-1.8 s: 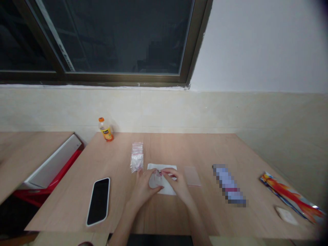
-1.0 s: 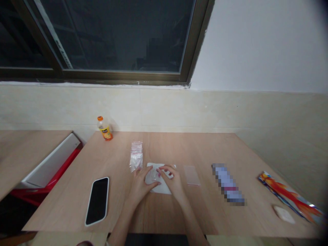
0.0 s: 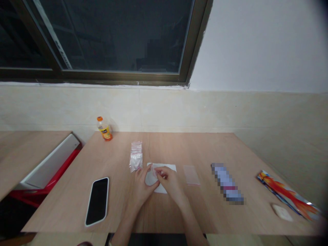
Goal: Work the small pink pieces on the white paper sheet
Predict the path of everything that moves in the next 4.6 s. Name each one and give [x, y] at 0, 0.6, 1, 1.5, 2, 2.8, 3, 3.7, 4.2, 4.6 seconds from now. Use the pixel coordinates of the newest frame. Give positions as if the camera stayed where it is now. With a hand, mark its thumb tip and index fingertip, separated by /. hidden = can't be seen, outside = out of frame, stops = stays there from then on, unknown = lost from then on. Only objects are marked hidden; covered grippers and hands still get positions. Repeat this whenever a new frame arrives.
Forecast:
right hand: [157, 172]/[154, 169] [161, 177]/[159, 176] [161, 169]/[159, 168] [160, 174]/[158, 174] [161, 170]/[160, 172] [158, 175]/[156, 172] [159, 175]/[155, 173] [158, 167]/[155, 166] [159, 174]/[156, 172] [160, 167]/[159, 166]

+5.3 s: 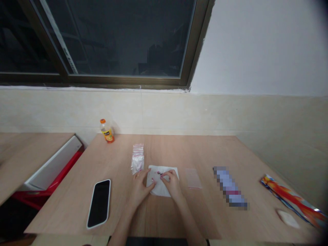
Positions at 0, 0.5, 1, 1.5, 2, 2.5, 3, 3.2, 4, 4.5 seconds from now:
small clear zip bag: [152, 178] [151, 177] [151, 176] [151, 177] [151, 177] [151, 177] [151, 177] [151, 177] [159, 173] [159, 173]
left hand: [153, 182]/[150, 170] [153, 182]/[150, 170] [153, 181]/[151, 169] [152, 182]/[150, 169] [154, 182]/[151, 169] [153, 182]/[151, 169] [153, 181]/[151, 169] [153, 181]/[150, 169] [157, 181]/[154, 176] [158, 181]/[156, 181]
right hand: [162, 176]/[161, 176] [163, 171]/[161, 172] [160, 168]/[158, 167] [166, 168]/[164, 168] [162, 164]/[162, 162] [160, 165]/[159, 164] [160, 173]/[159, 172] [159, 172]/[159, 171] [158, 180]/[158, 177] [158, 181]/[158, 170]

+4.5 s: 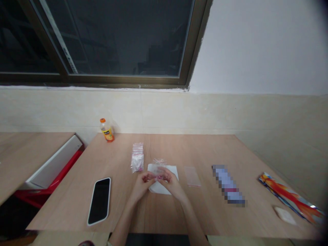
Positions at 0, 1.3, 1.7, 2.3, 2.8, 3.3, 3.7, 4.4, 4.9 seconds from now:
small clear zip bag: [158, 171] [156, 179] [155, 179] [157, 179] [153, 176] [154, 180] [146, 176] [149, 178] [150, 177]
left hand: [157, 179]/[156, 179] [151, 173]/[151, 175] [152, 176]/[150, 176] [153, 175]/[151, 174] [151, 173]/[149, 171] [155, 184]/[158, 172] [152, 181]/[149, 172] [152, 182]/[150, 171] [155, 180]/[152, 171]
right hand: [157, 179]/[157, 168] [153, 182]/[153, 171] [153, 180]/[153, 177] [154, 180]/[152, 177] [154, 176]/[154, 176] [155, 179]/[152, 180] [162, 174]/[160, 174] [160, 170]/[160, 171] [150, 180]/[150, 173]

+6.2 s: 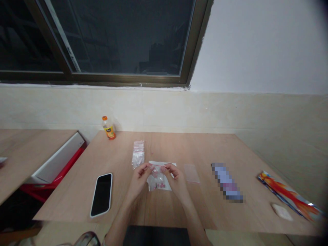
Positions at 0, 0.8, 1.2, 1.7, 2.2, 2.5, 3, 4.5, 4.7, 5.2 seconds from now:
small clear zip bag: [157, 178] [155, 182] [143, 170] [140, 162] [140, 161] [138, 157] stops
small clear zip bag: [191, 174] [191, 174] [191, 174] [191, 174] [190, 172] [179, 172] [166, 178] [147, 166] [143, 165] [142, 164]
left hand: [153, 166]/[155, 171] [153, 168]/[156, 172] [139, 163]/[142, 164] [137, 156]/[138, 158] [146, 163]/[145, 157] [169, 180]/[168, 165] [173, 187]/[172, 168] [152, 173]/[148, 161] [149, 172]/[145, 160] [147, 171]/[146, 158]
right hand: [162, 167]/[161, 171] [157, 169]/[155, 173] [150, 163]/[149, 160] [166, 169]/[164, 166] [193, 180]/[192, 177] [182, 174]/[179, 172] [167, 173]/[170, 179] [152, 148]/[152, 147] [149, 139]/[150, 137] [143, 138]/[144, 135]

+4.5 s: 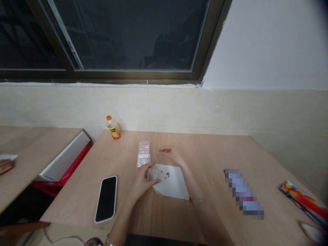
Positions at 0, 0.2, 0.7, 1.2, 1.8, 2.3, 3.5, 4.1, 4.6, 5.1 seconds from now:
small clear zip bag: [153, 174] [149, 171] [148, 171] [151, 169] [152, 170] [153, 172] [150, 175] [156, 179] stops
left hand: [159, 180]/[154, 166] [155, 178]/[151, 165] [153, 177]/[152, 163] [158, 173]/[153, 161] [157, 173]/[154, 163] [159, 176]/[156, 165] [157, 179]/[152, 168] [160, 183]/[156, 169] stops
right hand: [159, 152]/[158, 151] [155, 141]/[156, 139] [148, 139]/[149, 136] [160, 149]/[158, 148] [161, 154]/[159, 153] [160, 155]/[158, 156] [162, 173]/[161, 171] [170, 172]/[169, 172] [169, 175]/[166, 172] [167, 179]/[166, 177]

